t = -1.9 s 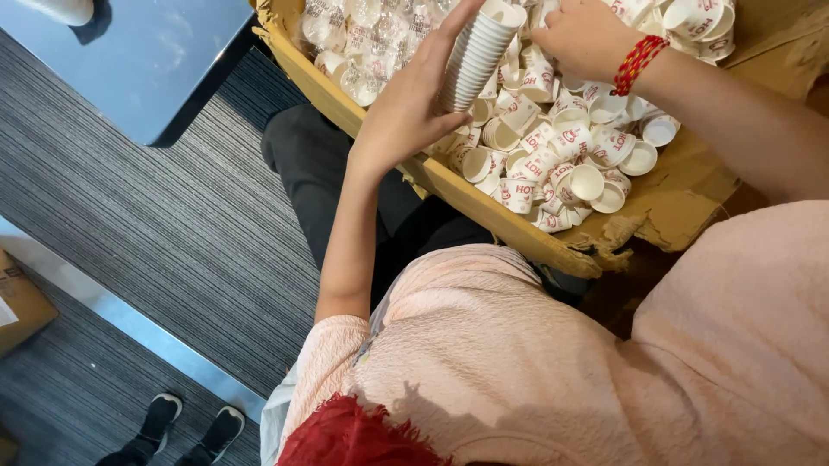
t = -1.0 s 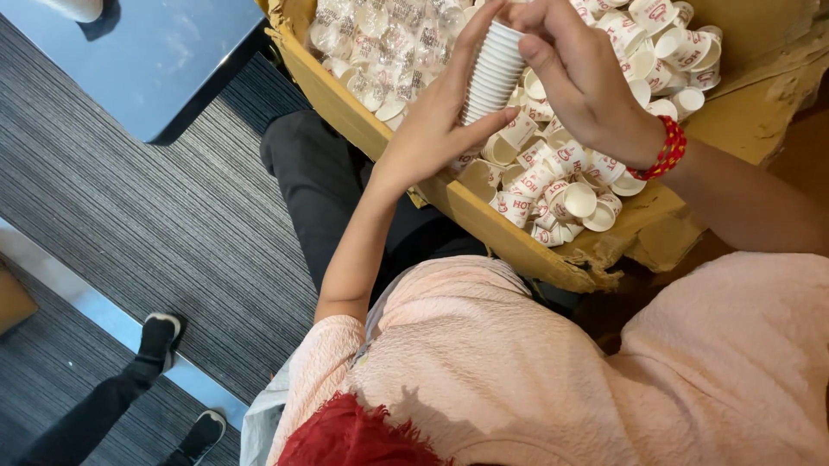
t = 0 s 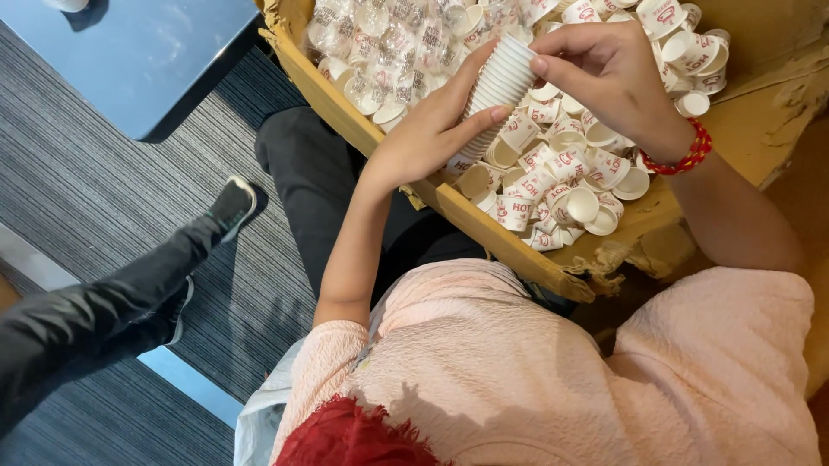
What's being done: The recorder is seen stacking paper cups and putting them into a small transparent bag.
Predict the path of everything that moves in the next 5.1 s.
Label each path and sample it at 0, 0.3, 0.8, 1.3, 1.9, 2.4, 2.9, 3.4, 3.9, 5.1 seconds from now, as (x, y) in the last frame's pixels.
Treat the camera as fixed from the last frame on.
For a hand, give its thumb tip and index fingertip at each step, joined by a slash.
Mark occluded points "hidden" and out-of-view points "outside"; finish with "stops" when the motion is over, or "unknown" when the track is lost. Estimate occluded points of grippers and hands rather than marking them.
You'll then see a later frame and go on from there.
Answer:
left hand: (505, 111)/(495, 39) (497, 101)/(494, 42) (497, 102)/(491, 47) (499, 102)/(496, 50) (508, 143)/(490, 52) (495, 107)/(491, 55) (489, 98)/(497, 55) stops
right hand: (539, 63)/(531, 64) (538, 65)/(529, 65) (529, 73)/(523, 65) (526, 83)/(523, 69) (524, 94)/(517, 75) (521, 99)/(515, 80) (519, 104)/(517, 83) (514, 112)/(522, 88) (509, 115)/(523, 88) (504, 129)/(523, 87)

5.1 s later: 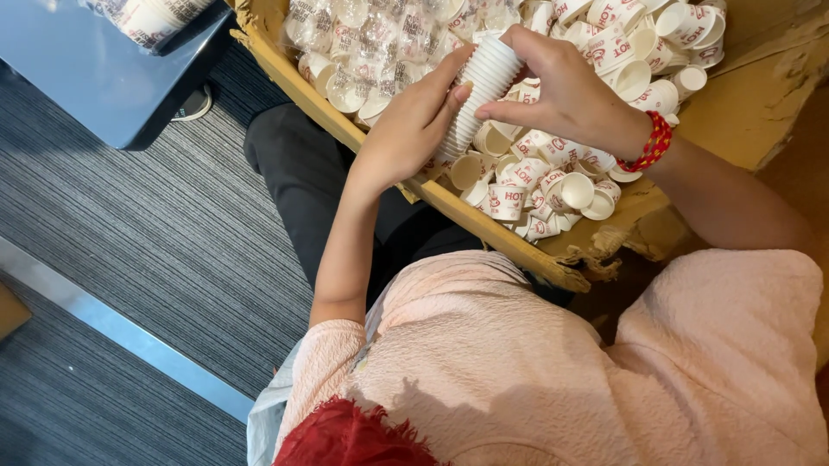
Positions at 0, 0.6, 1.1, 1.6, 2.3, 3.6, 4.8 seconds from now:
right hand: (482, 116)/(498, 70) (486, 112)/(502, 44) (485, 113)/(500, 43) (483, 121)/(498, 49) (477, 130)/(497, 48) (469, 141)/(501, 37) (476, 124)/(489, 53)

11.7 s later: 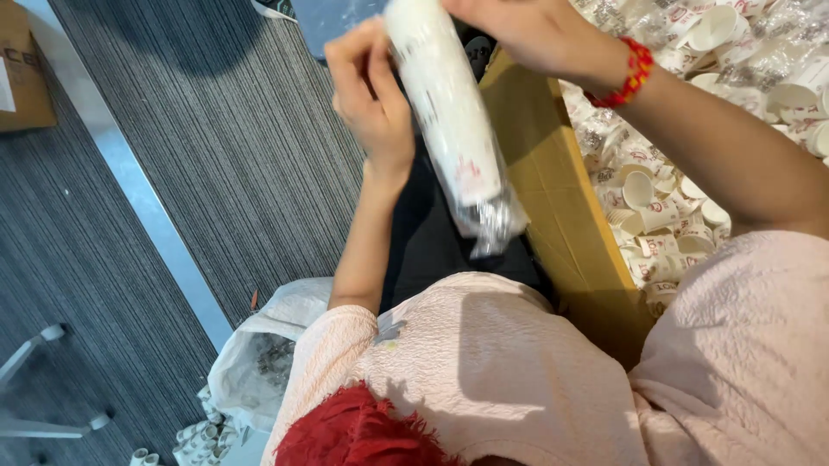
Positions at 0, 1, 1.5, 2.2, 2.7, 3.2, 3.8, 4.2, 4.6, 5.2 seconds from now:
stack of white paper cups: (443, 98) (683, 247) (759, 187) (826, 138) (827, 153) (823, 186) (795, 162) outside hidden outside
small transparent printed bag: (453, 129) (690, 246) (767, 182) (826, 138) (827, 153) (823, 186) (795, 162) outside hidden outside
left hand: (379, 45)/(378, 42) outside (795, 206)/outside (765, 157)/(802, 126) (761, 216)/outside (699, 224)/(783, 131) (787, 215)/outside (820, 61)/(810, 64) outside outside

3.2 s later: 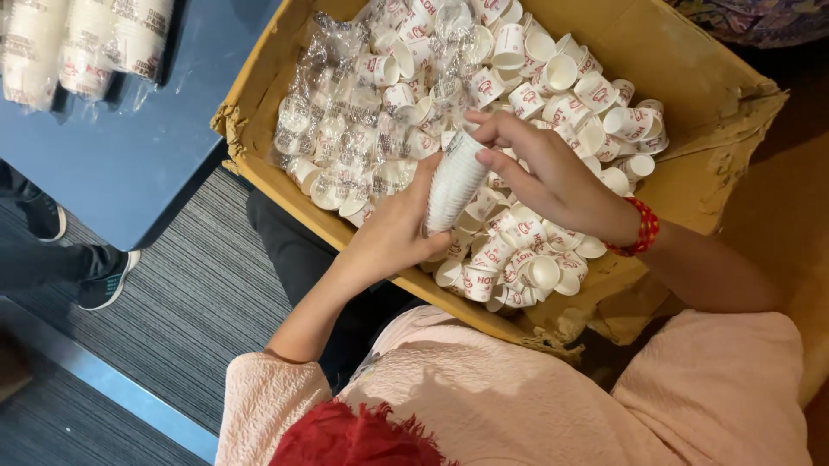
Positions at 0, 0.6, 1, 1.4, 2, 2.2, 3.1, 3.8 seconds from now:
stack of white paper cups: (456, 181) (448, 169) (378, 146) (201, 153) (32, 83) (98, 76) stops
small transparent printed bag: (456, 181) (448, 169) (375, 142) (197, 153) (32, 83) (98, 76) stops
empty transparent printed bag: (451, 58) (451, 58) (451, 58) (451, 58) (451, 58) (451, 58) (433, 77) hidden
left hand: (447, 235)/(437, 152) (463, 206)/(440, 126) (370, 132)/(389, 124) (174, 147)/(166, 139) (82, 103)/outside (114, 113)/(22, 121) (413, 190)/(410, 151) (437, 195)/(443, 162)
right hand: (481, 156)/(474, 146) (487, 152)/(465, 166) (432, 231)/(415, 218) (452, 256)/(391, 227) (469, 303)/(426, 262) (467, 288)/(437, 269) (437, 69)/(432, 38) (523, 107)/(525, 108)

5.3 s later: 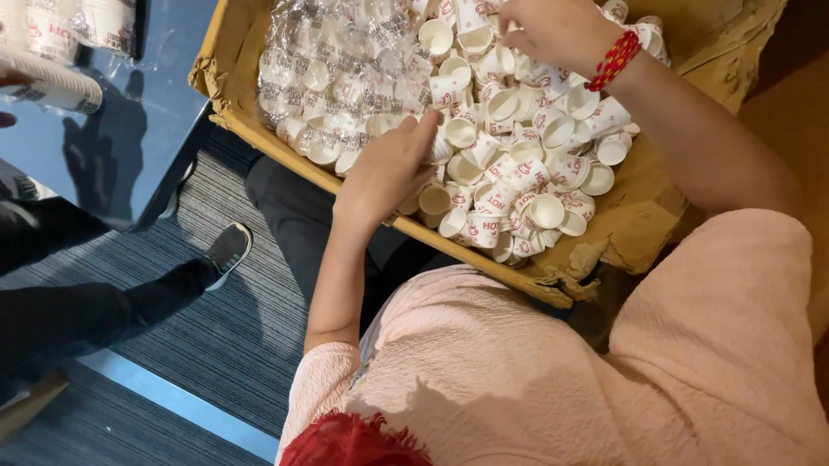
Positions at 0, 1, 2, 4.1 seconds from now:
right hand: (493, 37)/(495, 35) (492, 108)/(496, 93) (506, 13)/(511, 9) (509, 6)/(520, 8)

